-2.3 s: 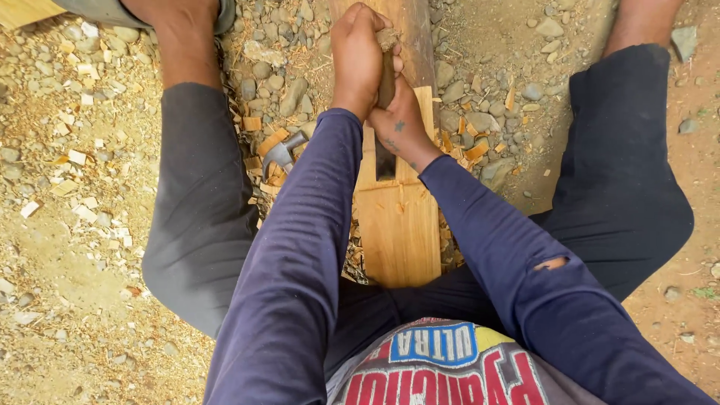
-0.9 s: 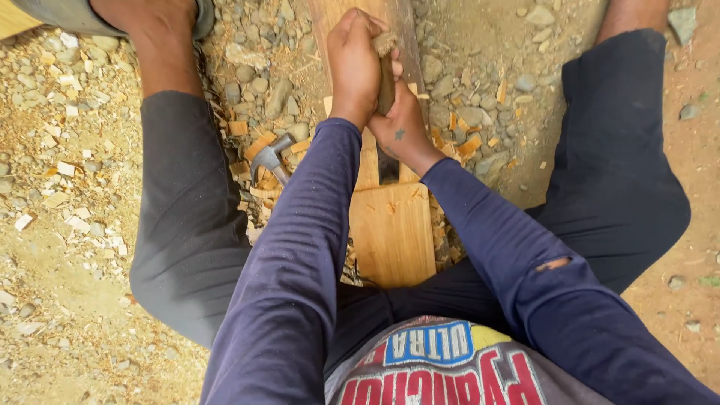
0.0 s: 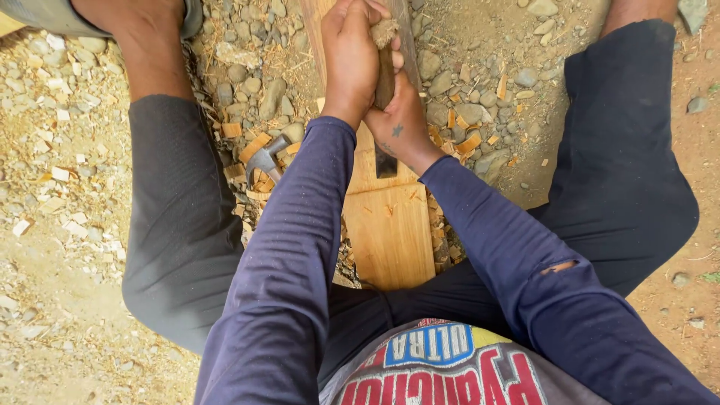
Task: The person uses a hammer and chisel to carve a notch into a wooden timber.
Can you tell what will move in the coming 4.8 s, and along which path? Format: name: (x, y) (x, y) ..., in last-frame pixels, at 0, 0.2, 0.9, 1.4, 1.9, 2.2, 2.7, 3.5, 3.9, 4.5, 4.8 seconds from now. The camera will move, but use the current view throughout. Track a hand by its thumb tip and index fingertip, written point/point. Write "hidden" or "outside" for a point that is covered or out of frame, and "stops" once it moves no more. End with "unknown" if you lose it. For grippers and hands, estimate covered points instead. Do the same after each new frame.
wood-handled chisel: (385, 101) (384, 109) (380, 85) (379, 105) (382, 90) (376, 99) (391, 99) (395, 102) (392, 96) (399, 87) (404, 97)
left hand: (361, 3)/(378, 14) (358, 16)/(374, 25) outside (347, 14)/(366, 21) outside outside/(363, 8) outside/(377, 10) (362, 0)/(382, 5) (357, 3)/(376, 8) outside/(383, 2) (377, 8)/(393, 23)
right hand: (356, 100)/(367, 63) (353, 106)/(365, 63) (349, 82)/(355, 44) (352, 104)/(363, 62) (357, 86)/(366, 57) (347, 91)/(354, 49) (363, 93)/(371, 53) (365, 96)/(375, 54) (363, 92)/(371, 54) (372, 84)/(378, 54) (378, 92)/(385, 56)

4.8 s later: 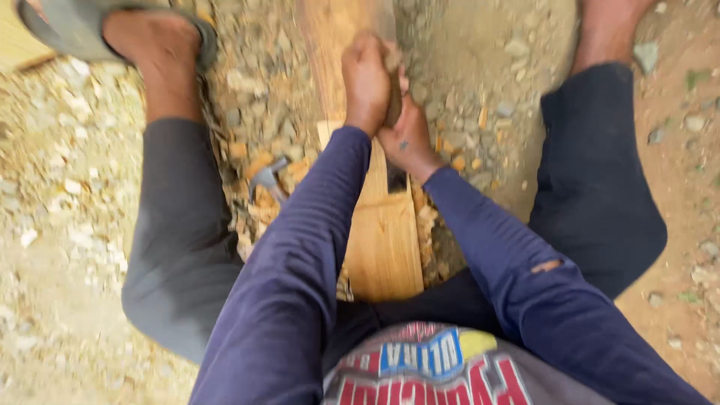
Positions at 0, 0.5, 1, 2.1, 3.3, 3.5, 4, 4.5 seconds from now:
wood-handled chisel: (394, 123) (398, 121) (399, 116) (406, 100) (402, 113) (400, 130) (402, 122) (402, 115)
left hand: (371, 49)/(384, 61) (377, 23)/(391, 37) (381, 25)/(395, 34) (388, 22)/(402, 32) (382, 22)/(395, 30) (381, 41)/(392, 47) (381, 48)/(394, 56) (385, 37)/(400, 47)
right hand: (371, 118)/(377, 88) (374, 113)/(385, 82) (375, 108)/(386, 79) (382, 95)/(391, 71) (377, 104)/(384, 82) (375, 120)/(385, 97) (384, 118)/(387, 87) (378, 106)/(385, 84)

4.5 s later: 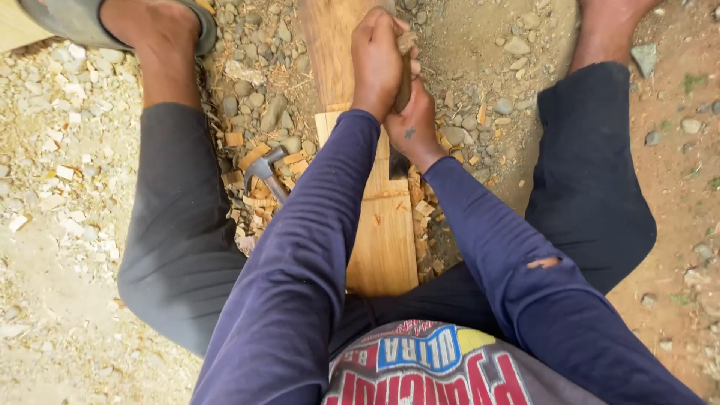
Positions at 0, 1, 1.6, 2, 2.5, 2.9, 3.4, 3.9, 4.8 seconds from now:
wood-handled chisel: (402, 108) (397, 122) (403, 123) (402, 122) (401, 124) (387, 121) (373, 104) (369, 104) (302, 192)
left hand: (387, 28)/(401, 38) (379, 36)/(389, 46) (386, 30)/(400, 40) (389, 14)/(402, 29) (388, 43)/(401, 52) (369, 41)/(380, 52) (352, 9)/(367, 24) (348, 9)/(357, 18) (235, 155)/(252, 147)
right hand: (378, 98)/(386, 75) (373, 114)/(383, 89) (383, 108)/(391, 89) (377, 110)/(392, 76) (379, 116)/(388, 96) (366, 116)/(378, 90) (360, 103)/(370, 76) (346, 94)/(361, 73) (363, 200)/(355, 159)

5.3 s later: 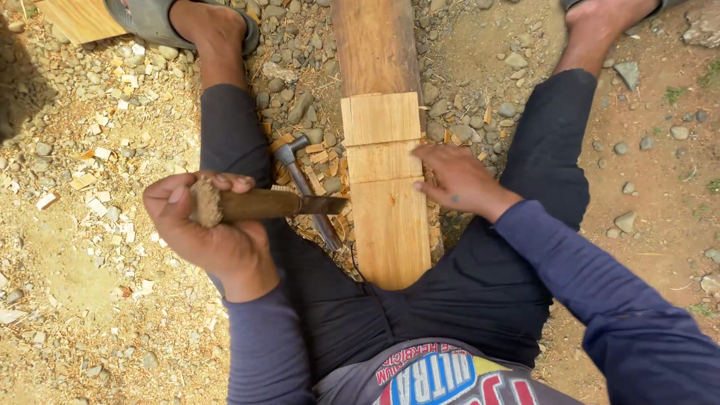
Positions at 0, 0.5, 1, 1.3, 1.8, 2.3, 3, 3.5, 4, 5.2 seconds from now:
wood-handled chisel: (273, 205) (310, 201) (365, 250) (384, 276) (425, 225) (425, 215) (426, 212) (428, 213) (429, 218) (427, 212)
left hand: (177, 191)/(189, 185) (230, 190)/(238, 185) (313, 250)/(317, 244) (358, 332)/(356, 309) (429, 241)/(433, 243) (424, 218)/(436, 220) (426, 215)/(440, 224) (428, 215)/(444, 226) (429, 217)/(445, 226) (427, 204)/(445, 223)
right hand: (416, 184)/(414, 150) (448, 229)/(457, 197) (388, 269)/(391, 263) (396, 245)/(391, 255) (425, 206)/(417, 205) (429, 203)/(412, 215) (430, 198)/(418, 215) (429, 199)/(419, 219) (429, 201)/(420, 222) (428, 194)/(415, 204)

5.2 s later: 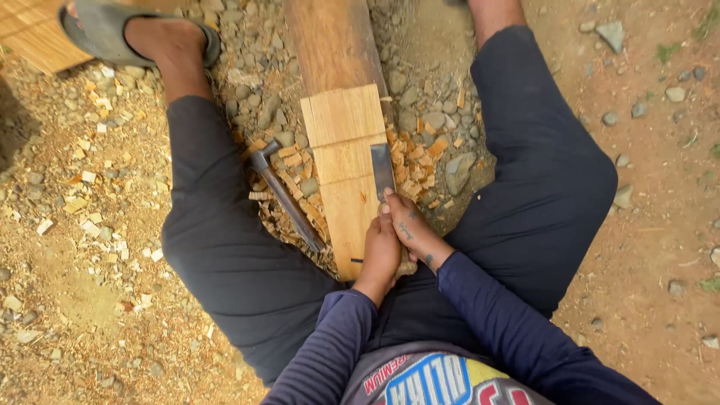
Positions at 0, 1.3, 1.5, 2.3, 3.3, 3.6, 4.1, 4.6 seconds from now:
wood-handled chisel: (389, 208) (392, 206) (390, 210) (379, 203) (377, 216) (379, 210) (381, 215) (380, 222)
left hand: (385, 201)/(408, 218) (386, 204)/(408, 218) (384, 207)/(406, 222) (374, 204)/(397, 215) (372, 203)/(395, 215) (372, 203)/(396, 217) (376, 214)/(399, 228) (373, 213)/(397, 227)
right hand: (389, 189)/(380, 200) (391, 186)/(387, 208) (389, 192)/(385, 212) (379, 182)/(375, 207) (377, 197)/(369, 213) (379, 189)/(373, 210) (380, 197)/(376, 218) (380, 203)/(372, 220)

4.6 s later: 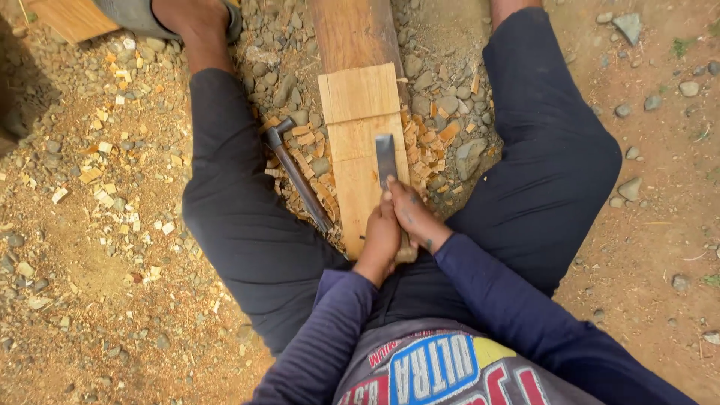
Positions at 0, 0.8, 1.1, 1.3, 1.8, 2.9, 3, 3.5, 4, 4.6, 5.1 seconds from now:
wood-handled chisel: (391, 197) (390, 188) (390, 188) (391, 186) (390, 176) (397, 171) (395, 172) (400, 180) (407, 177) (407, 170) (391, 175)
left hand: (385, 186)/(407, 202) (382, 192)/(402, 202) (385, 177)/(407, 189) (385, 182)/(407, 195) (384, 175)/(405, 186) (392, 169)/(413, 183) (391, 167)/(411, 181) (395, 182)/(409, 195) (405, 175)/(424, 185) (404, 169)/(425, 182) (384, 182)/(405, 191)
right hand: (392, 178)/(383, 196) (392, 167)/(386, 190) (390, 168)/(382, 190) (391, 167)/(385, 187) (388, 157)/(383, 179) (394, 153)/(387, 173) (394, 153)/(386, 173) (399, 163)/(390, 183) (405, 159)/(398, 181) (403, 152)/(398, 176) (387, 162)/(386, 185)

